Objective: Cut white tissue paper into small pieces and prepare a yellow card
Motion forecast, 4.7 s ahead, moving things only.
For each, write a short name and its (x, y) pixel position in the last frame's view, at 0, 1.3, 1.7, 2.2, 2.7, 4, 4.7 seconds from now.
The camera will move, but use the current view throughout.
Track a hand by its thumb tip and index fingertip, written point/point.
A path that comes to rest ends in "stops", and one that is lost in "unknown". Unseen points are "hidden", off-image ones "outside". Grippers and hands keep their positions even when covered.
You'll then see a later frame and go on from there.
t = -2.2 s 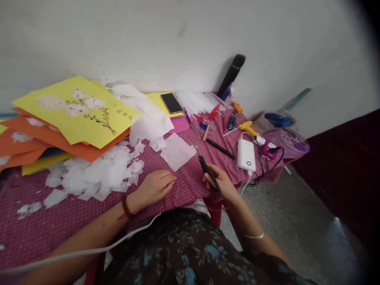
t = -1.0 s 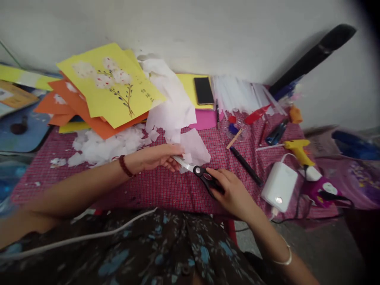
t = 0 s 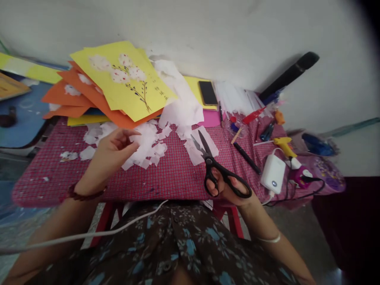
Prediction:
black-handled scissors: (213, 165) hidden (236, 187) (233, 174) (237, 178) (213, 232) (207, 226)
square white tissue sheet with a notched edge: (201, 146) (202, 143) (207, 162) (203, 160) stops
ragged white tissue sheet: (179, 116) (179, 116) (179, 116) (181, 120) (198, 115) (186, 176) (186, 180)
left hand: (140, 143)/(138, 135) (197, 160)/(198, 161) (200, 163)/(197, 161) (175, 121)/(171, 122) (207, 108)/(206, 104) (193, 215)/(194, 216) (188, 221)/(193, 224)

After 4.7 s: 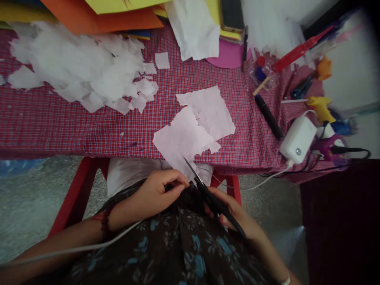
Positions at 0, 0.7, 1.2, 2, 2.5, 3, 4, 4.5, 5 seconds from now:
black-handled scissors: (205, 192) (208, 191) (205, 186) (198, 185) (191, 179) (191, 175) (189, 171) (173, 177) (155, 158)
ragged white tissue sheet: (183, 139) (182, 142) (181, 145) (178, 147) (180, 148) (180, 145) (172, 138) stops
long white tissue strip: hidden hidden hidden hidden hidden hidden (154, 166) (91, 145) (67, 122)
left hand: (182, 185)/(188, 189) (180, 179)/(184, 175) (187, 183)/(193, 182) (175, 166)/(182, 175) (178, 172)/(171, 191) (170, 164)/(180, 187) (160, 162)/(171, 181) (103, 142)/(122, 140) (78, 133)/(91, 136)
right hand: (219, 219)/(198, 190) (222, 217)/(202, 193) (221, 208)/(198, 186) (215, 206)/(194, 187) (202, 198)/(185, 180) (201, 190)/(188, 178) (205, 190)/(184, 180) (187, 208)/(167, 177) (158, 188)/(152, 165)

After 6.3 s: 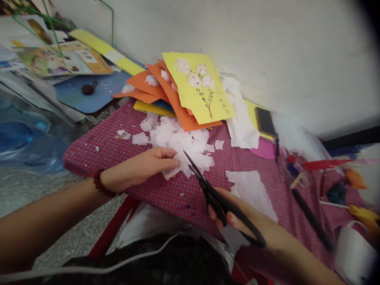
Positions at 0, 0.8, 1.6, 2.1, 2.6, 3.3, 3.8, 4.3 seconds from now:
black-handled scissors: (210, 192) (212, 186) (212, 180) (278, 214) (308, 278) outside (247, 281) (245, 284)
ragged white tissue sheet: (233, 231) (233, 231) (233, 231) (233, 231) (257, 230) (203, 250) (202, 211) (191, 217)
long white tissue strip: (176, 162) (176, 147) (181, 148) hidden hidden hidden hidden hidden
left hand: (183, 165)/(178, 170) (175, 150)/(171, 149) (181, 151)/(176, 156) (195, 173)/(188, 172) (240, 213)/(230, 207) (197, 254)/(193, 239) (194, 220)/(190, 212) (199, 238)/(197, 234)
right hand: (226, 221)/(209, 213) (229, 211)/(208, 201) (231, 197)/(205, 192) (323, 257)/(258, 211) outside/(286, 271) outside outside/(232, 275) outside/(233, 279)

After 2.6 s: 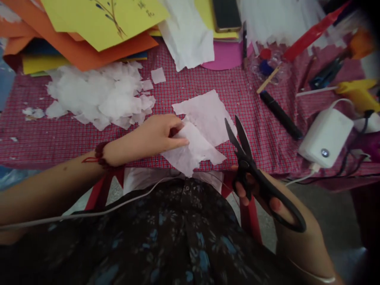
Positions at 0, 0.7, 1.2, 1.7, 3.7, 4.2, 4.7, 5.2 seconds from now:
black-handled scissors: (249, 169) (203, 198) (205, 190) (200, 193) (166, 177) (157, 172) (161, 177) (182, 184)
ragged white tissue sheet: (191, 149) (138, 183) (127, 152) (127, 163) (145, 170) (150, 176) (106, 148) (63, 122)
left hand: (187, 141)/(175, 140) (140, 188)/(145, 179) (128, 164)/(130, 160) (141, 176)/(149, 174) (145, 187)/(145, 176) (144, 186)/(151, 168) unknown
right hand: (272, 197)/(236, 172) (224, 223)/(197, 196) (227, 223)/(198, 190) (219, 222)/(196, 193) (166, 196)/(171, 194) (155, 189)/(164, 186) (167, 199)/(164, 185) (191, 204)/(178, 186)

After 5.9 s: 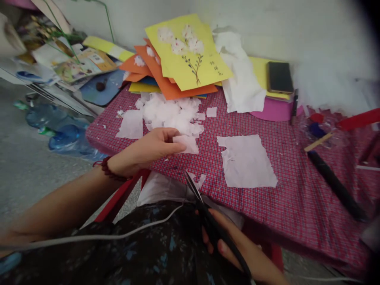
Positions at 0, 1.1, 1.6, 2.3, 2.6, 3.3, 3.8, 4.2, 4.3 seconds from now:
black-handled scissors: (204, 213) (181, 147) (191, 166) (210, 171) (227, 188) (221, 214) (205, 218) (202, 219) (204, 223)
ragged white tissue sheet: (131, 124) (131, 124) (137, 126) (120, 120) (166, 165) (170, 156) (168, 142) (174, 165) (173, 167)
jagged white tissue piece: (186, 144) (163, 107) hidden hidden hidden hidden hidden hidden hidden
left hand: (188, 148)/(183, 150) (169, 107)/(165, 109) (132, 122)/(132, 108) (116, 112)/(117, 90) (170, 159)/(186, 140) (162, 186)/(162, 181) (162, 147)/(163, 147) (183, 187)/(183, 182) (174, 201)/(172, 200)
right hand: (215, 248)/(196, 213) (187, 158)/(171, 155) (205, 176)/(179, 170) (219, 200)/(200, 177) (234, 215)/(216, 193) (234, 243)/(215, 214) (215, 251)/(196, 214) (213, 253)/(195, 216) (214, 254)/(198, 217)

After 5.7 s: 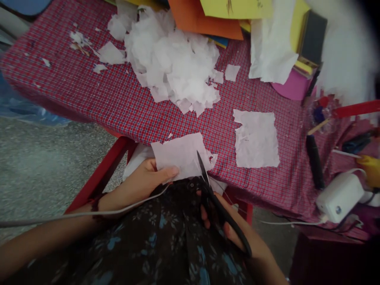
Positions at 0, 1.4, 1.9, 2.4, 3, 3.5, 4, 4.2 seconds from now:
black-handled scissors: (211, 196) (205, 176) (211, 186) (192, 185) (189, 180) (186, 177) (202, 158) (195, 176)
ragged white tissue sheet: (179, 157) (174, 158) (159, 138) (157, 144) (158, 147) (159, 158) (148, 146) (129, 130)
left hand: (180, 169)/(179, 173) (180, 171)/(183, 174) (162, 152)/(163, 151) (164, 159)/(167, 157) (159, 153)/(161, 163) (166, 163)/(169, 171) (156, 159)/(159, 164) (142, 138)/(142, 155)
right hand: (225, 227)/(199, 194) (210, 196)/(200, 190) (232, 224)/(200, 185) (205, 215)/(185, 187) (199, 206)/(183, 184) (189, 196)/(185, 198) (221, 184)/(190, 167) (212, 208)/(185, 176)

